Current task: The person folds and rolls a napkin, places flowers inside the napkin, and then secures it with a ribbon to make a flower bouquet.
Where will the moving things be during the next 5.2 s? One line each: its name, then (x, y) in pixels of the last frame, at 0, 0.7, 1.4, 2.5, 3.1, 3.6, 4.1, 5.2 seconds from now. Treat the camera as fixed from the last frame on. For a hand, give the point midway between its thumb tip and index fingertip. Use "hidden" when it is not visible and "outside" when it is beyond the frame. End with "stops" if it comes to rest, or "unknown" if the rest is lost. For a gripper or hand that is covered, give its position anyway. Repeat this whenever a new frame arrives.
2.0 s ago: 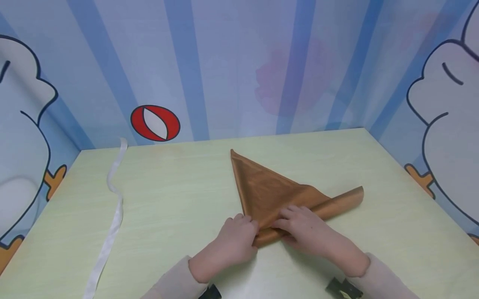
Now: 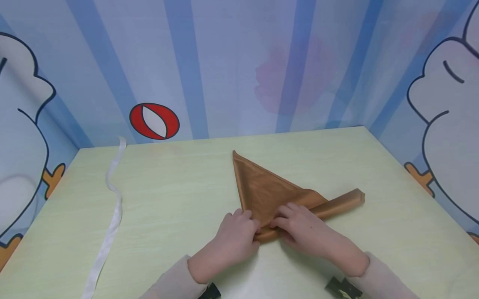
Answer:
left hand: (254, 232) (250, 234) (246, 237) (252, 237) (248, 236) (248, 236) (249, 235) (252, 237)

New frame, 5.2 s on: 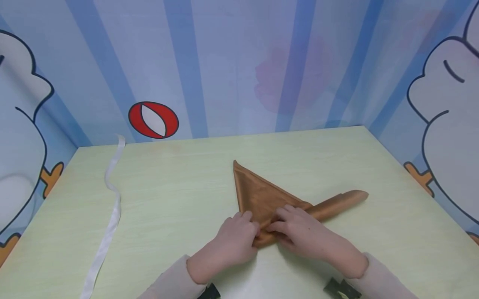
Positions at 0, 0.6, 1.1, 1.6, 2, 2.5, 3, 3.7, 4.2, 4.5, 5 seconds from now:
brown satin napkin: (276, 209) (276, 211) (276, 213) (277, 214) (277, 213) (275, 213) (273, 213) (274, 215) (273, 219) (277, 220) (278, 219)
left hand: (252, 237) (247, 237) (248, 237) (251, 234) (251, 235) (250, 237) (249, 236) (248, 235) (247, 232) stops
right hand: (269, 227) (269, 228) (268, 228) (269, 228) (269, 229) (270, 229) (270, 230) (269, 228) (276, 227) (286, 221) (288, 218)

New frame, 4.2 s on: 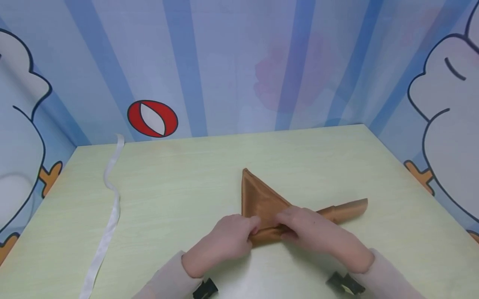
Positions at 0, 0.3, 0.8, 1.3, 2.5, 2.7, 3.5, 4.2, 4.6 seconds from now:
right hand: (276, 226) (286, 220) (287, 217) (286, 220) (285, 223) stops

